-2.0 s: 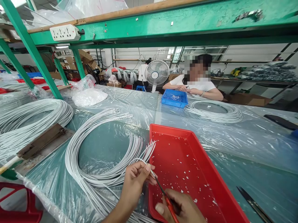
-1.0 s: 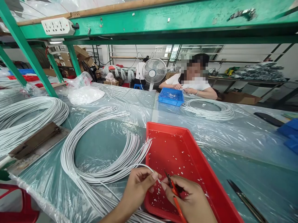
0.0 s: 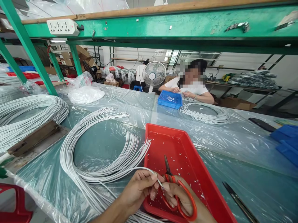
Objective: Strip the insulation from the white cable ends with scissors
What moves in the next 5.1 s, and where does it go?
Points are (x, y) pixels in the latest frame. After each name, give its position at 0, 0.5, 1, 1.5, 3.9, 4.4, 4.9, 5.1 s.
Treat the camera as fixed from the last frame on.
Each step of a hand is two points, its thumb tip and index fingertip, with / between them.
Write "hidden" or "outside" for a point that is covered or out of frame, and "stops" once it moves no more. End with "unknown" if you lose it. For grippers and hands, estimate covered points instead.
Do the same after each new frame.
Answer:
red-handled scissors: (171, 182) (172, 182) (170, 195) (170, 196) hidden hidden hidden (173, 186)
white cable: (141, 168) (140, 168) (136, 162) (138, 165) (133, 156) (132, 155) (135, 165) (138, 169)
left hand: (158, 173)/(164, 181) (155, 171)/(157, 175) (151, 166)/(149, 176) (157, 171)/(155, 181) (147, 162)/(153, 165) (145, 161)/(152, 165) (152, 169)/(157, 172) (153, 172)/(158, 175)
right hand: (161, 181)/(163, 190) (160, 181)/(163, 194) (160, 187)/(159, 183) (162, 188)/(160, 192) unknown

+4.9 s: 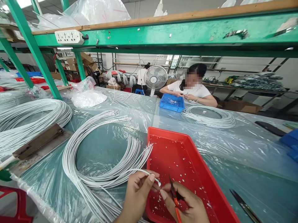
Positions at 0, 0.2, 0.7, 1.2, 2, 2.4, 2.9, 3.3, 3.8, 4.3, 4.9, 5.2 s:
red-handled scissors: hidden (177, 192) (177, 196) (168, 204) (175, 211) (187, 176) (185, 202) (190, 203) (186, 202) (183, 201) (180, 203) (179, 208)
white cable: (138, 170) (140, 174) (142, 179) (143, 178) (142, 170) (145, 172) (148, 181) (151, 188) (152, 191) (152, 192) (151, 195) (151, 193)
left hand: (155, 175)/(160, 178) (156, 178)/(161, 180) (159, 181)/(165, 179) (161, 182)/(165, 188) (157, 171)/(159, 182) (159, 173)/(163, 179) (161, 181)/(171, 195) (161, 196)/(169, 189) (165, 184)/(169, 190) (171, 188)/(173, 195) (169, 189)/(174, 195) (166, 187)/(169, 191)

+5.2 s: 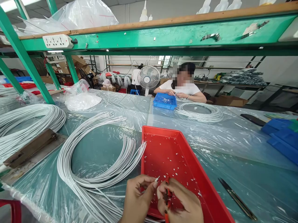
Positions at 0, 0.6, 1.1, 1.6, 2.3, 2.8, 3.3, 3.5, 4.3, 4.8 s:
red-handled scissors: (167, 198) (168, 193) (167, 192) (176, 196) (178, 182) (185, 192) (182, 196) (183, 199) (186, 200) (177, 186)
white cable: hidden hidden hidden hidden hidden hidden hidden hidden (141, 176) (140, 186)
left hand: (157, 181)/(160, 184) (156, 180)/(159, 185) (156, 185)/(161, 187) (153, 180)/(155, 182) (157, 186)/(156, 191) outside outside (139, 192)/(144, 192) (140, 178)/(145, 174) (155, 197)/(161, 203)
right hand: (164, 190)/(160, 193) (160, 182)/(157, 184) (164, 187)/(162, 191) (171, 189)/(165, 189) (170, 176)/(174, 185) (175, 185)/(186, 199) (182, 195)/(178, 194) (182, 196)/(177, 193) (171, 188)/(170, 188) (164, 176)/(163, 175)

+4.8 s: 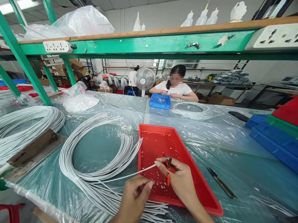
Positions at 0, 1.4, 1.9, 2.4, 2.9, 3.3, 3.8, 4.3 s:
red-handled scissors: (168, 170) hidden (181, 175) (175, 181) stops
white cable: (137, 173) hidden (157, 164) (156, 170) (156, 172) (155, 173) stops

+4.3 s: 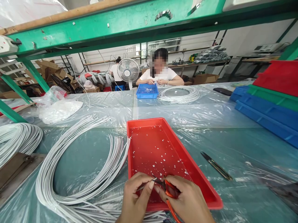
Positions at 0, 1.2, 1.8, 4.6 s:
red-handled scissors: (166, 188) (166, 192) (168, 195) hidden
white cable: (144, 187) (151, 188) (151, 186) (127, 181)
left hand: (153, 182)/(159, 186) (152, 188)/(158, 190) (151, 190)/(156, 184) (141, 177)/(148, 190)
right hand: (158, 185)/(173, 196) (161, 189)/(173, 199) (152, 189)/(155, 189) unknown

